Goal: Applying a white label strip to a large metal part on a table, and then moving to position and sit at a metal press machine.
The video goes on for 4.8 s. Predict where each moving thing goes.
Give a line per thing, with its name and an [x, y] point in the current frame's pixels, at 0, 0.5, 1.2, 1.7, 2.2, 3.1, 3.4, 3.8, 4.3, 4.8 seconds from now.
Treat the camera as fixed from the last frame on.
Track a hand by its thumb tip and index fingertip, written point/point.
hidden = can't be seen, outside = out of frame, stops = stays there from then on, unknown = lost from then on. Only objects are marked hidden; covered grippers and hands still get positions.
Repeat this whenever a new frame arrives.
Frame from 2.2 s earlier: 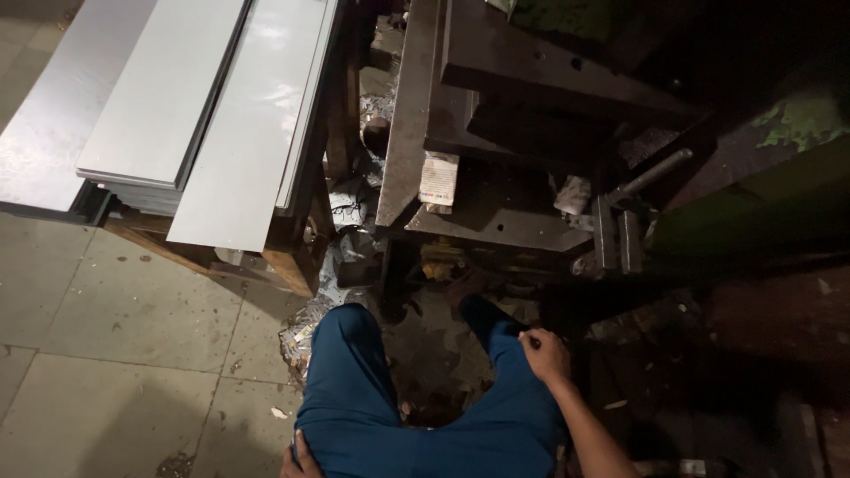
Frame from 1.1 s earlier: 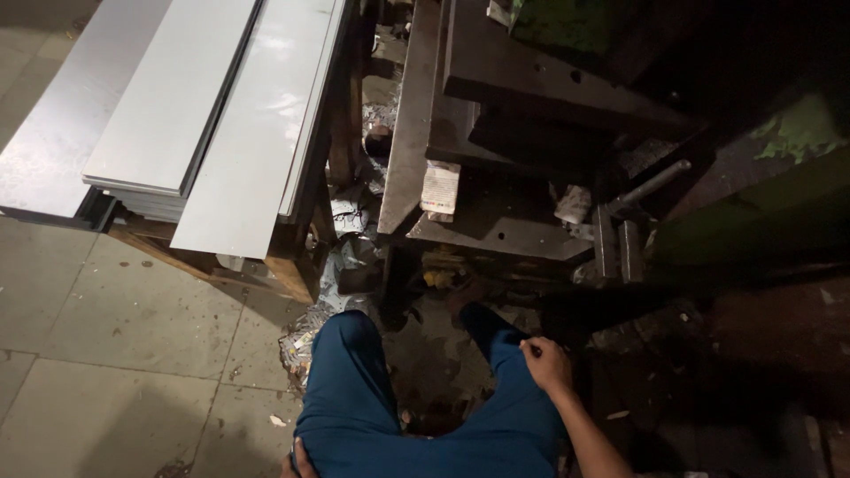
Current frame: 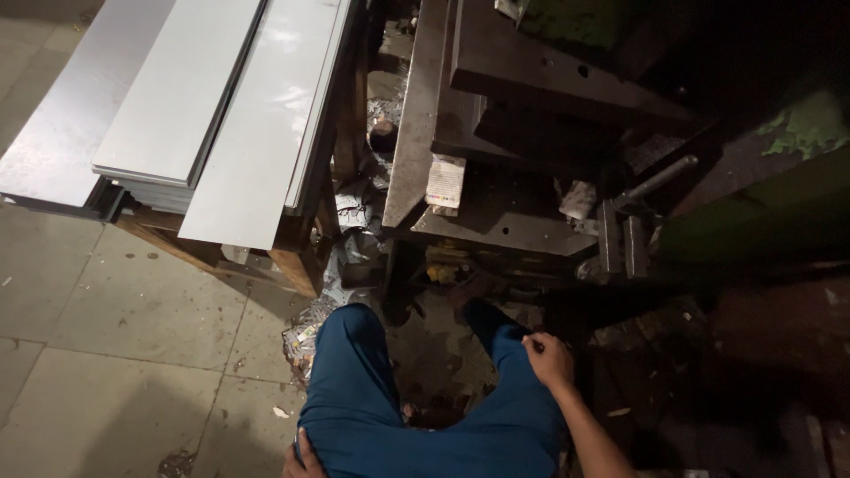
left hand: [303, 434]/[294, 434] [309, 439]/[300, 427] [311, 431]/[299, 428] [315, 428]/[304, 426] [313, 430]/[302, 428] [306, 451]/[299, 433] [300, 453]/[296, 437] [296, 451]/[293, 436] [304, 447]/[298, 432] [306, 437]/[295, 428]

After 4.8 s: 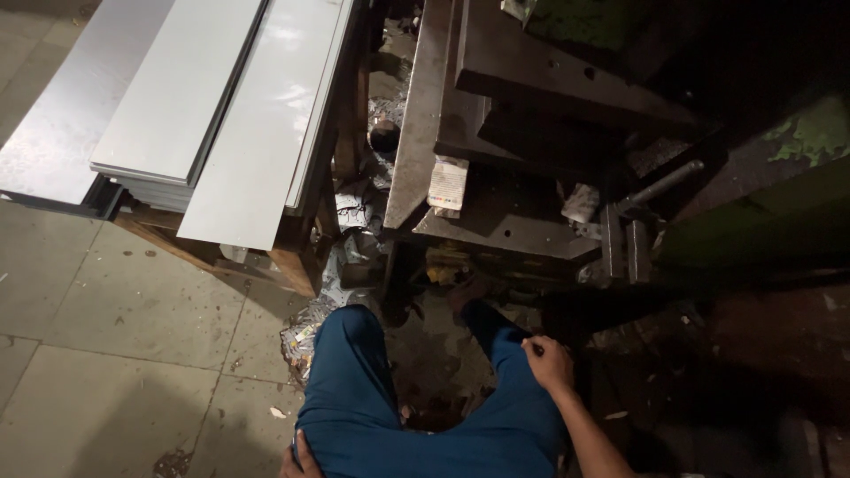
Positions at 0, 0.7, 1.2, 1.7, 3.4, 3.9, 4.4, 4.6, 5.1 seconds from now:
right hand: [523, 343]/[526, 345] [525, 343]/[527, 347] [524, 342]/[525, 346] [525, 342]/[528, 347] [464, 392]/[464, 377] [471, 384]/[466, 372] [464, 379]/[461, 368] [464, 376]/[461, 367] [461, 371]/[466, 357]

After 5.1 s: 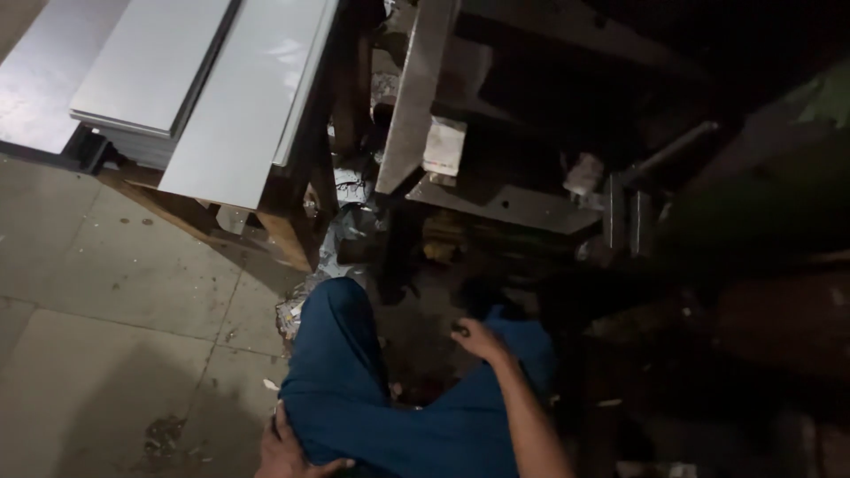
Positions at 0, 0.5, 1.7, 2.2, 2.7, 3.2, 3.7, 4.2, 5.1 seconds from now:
left hand: [343, 463]/[274, 400] [289, 418]/[273, 402] [293, 409]/[285, 399] [310, 398]/[301, 391] [318, 392]/[312, 382] [323, 380]/[318, 376] [325, 388]/[318, 377] [376, 467]/[304, 401] [311, 405]/[301, 397]
right hand: [451, 334]/[460, 320] [446, 343]/[454, 329] [447, 338]/[456, 324] [412, 313]/[402, 277] outside [509, 342]/[515, 327] [535, 338]/[543, 331] [536, 339]/[542, 334] [540, 343]/[543, 342]

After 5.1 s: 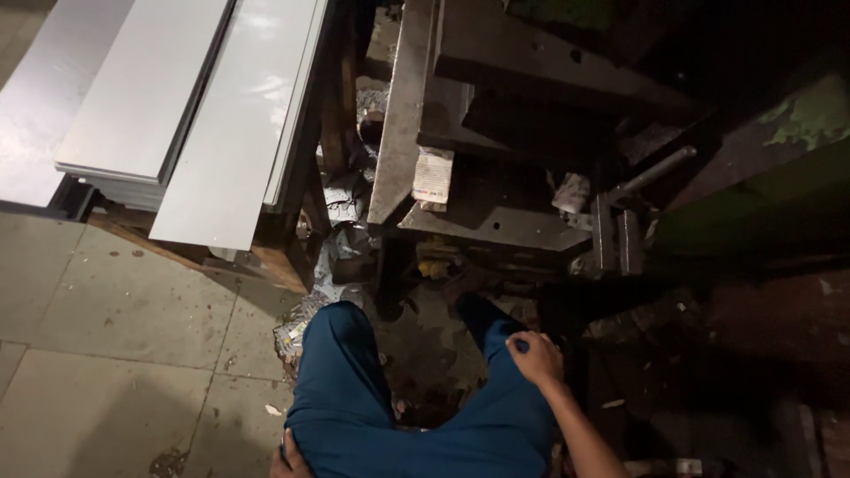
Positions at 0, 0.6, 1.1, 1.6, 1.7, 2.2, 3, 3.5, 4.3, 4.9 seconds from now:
left hand: [293, 432]/[282, 426] [288, 440]/[279, 427] [286, 427]/[280, 416] [292, 430]/[282, 419] [292, 430]/[282, 418] [288, 434]/[279, 421] [288, 423]/[278, 416] [347, 405]/[328, 329] outside [147, 94]/outside
right hand: [507, 341]/[511, 339] [507, 341]/[512, 336] [510, 340]/[514, 336] [509, 337]/[514, 332] [508, 337]/[513, 332] [506, 336]/[511, 333] [507, 335]/[511, 330] [515, 339]/[518, 335] [488, 335]/[494, 332] [488, 343]/[495, 339]

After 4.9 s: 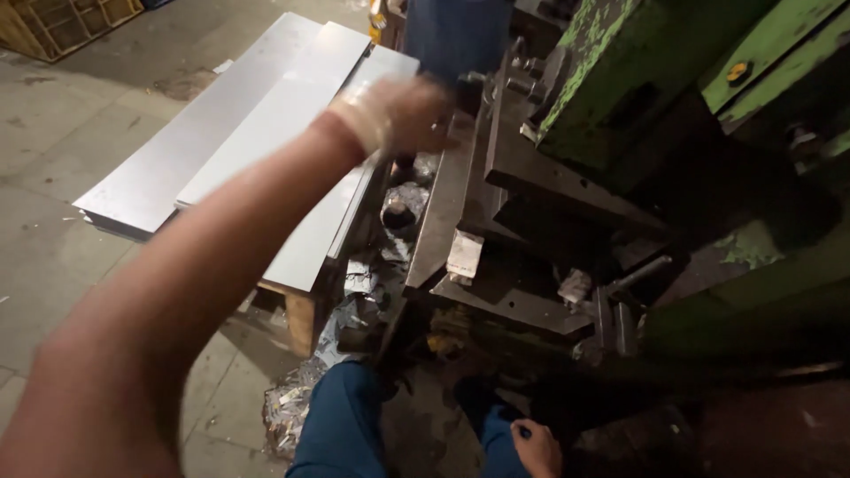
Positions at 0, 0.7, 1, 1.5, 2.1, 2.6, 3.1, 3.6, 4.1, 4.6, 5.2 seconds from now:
yellow rag: [444, 344] [444, 344] [444, 344] [444, 344] hidden hidden hidden [457, 332] [456, 344] [464, 353] [468, 351]
left hand: [461, 153]/[451, 104] [391, 173]/[381, 144] [393, 175]/[384, 148] [396, 182]/[385, 153] [403, 180]/[393, 153] [405, 174]/[396, 146] [400, 178]/[391, 141] [439, 339]/[448, 349] [447, 326]/[467, 335] [459, 333]/[464, 349] [465, 334]/[464, 348]
right hand: [516, 424]/[521, 424] [462, 346]/[471, 337] [484, 307]/[486, 309] [489, 318]/[489, 316] [471, 332]/[468, 332] [465, 319]/[460, 321] [486, 328]/[492, 322] [471, 338]/[478, 338] [472, 338]/[478, 339] [478, 346]/[483, 338] [483, 345]/[487, 338]

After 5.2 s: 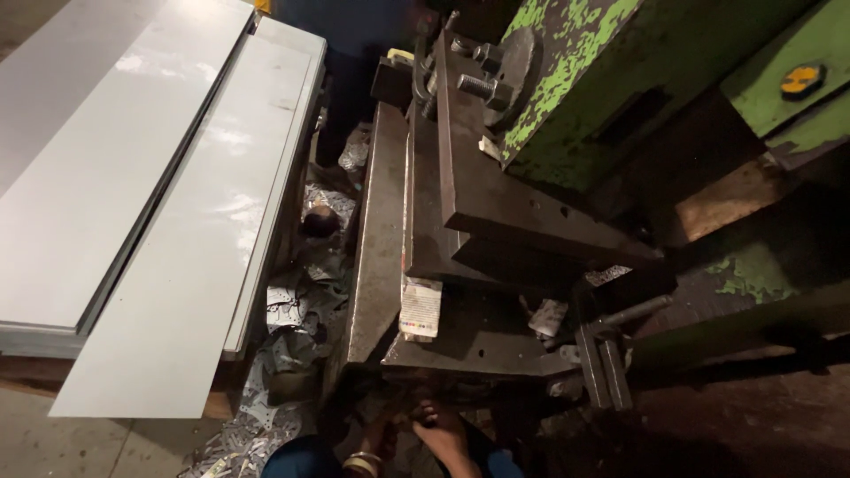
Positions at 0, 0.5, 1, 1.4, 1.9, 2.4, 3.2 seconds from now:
yellow rag: [402, 420] [409, 411] [405, 425] [403, 429] [407, 413] [409, 410] [400, 378]
left hand: [395, 403]/[396, 422] [401, 397]/[404, 412] [400, 415]/[395, 430] [399, 419]/[392, 429] [397, 407]/[401, 417] [397, 408]/[402, 406] [399, 423]/[399, 416]

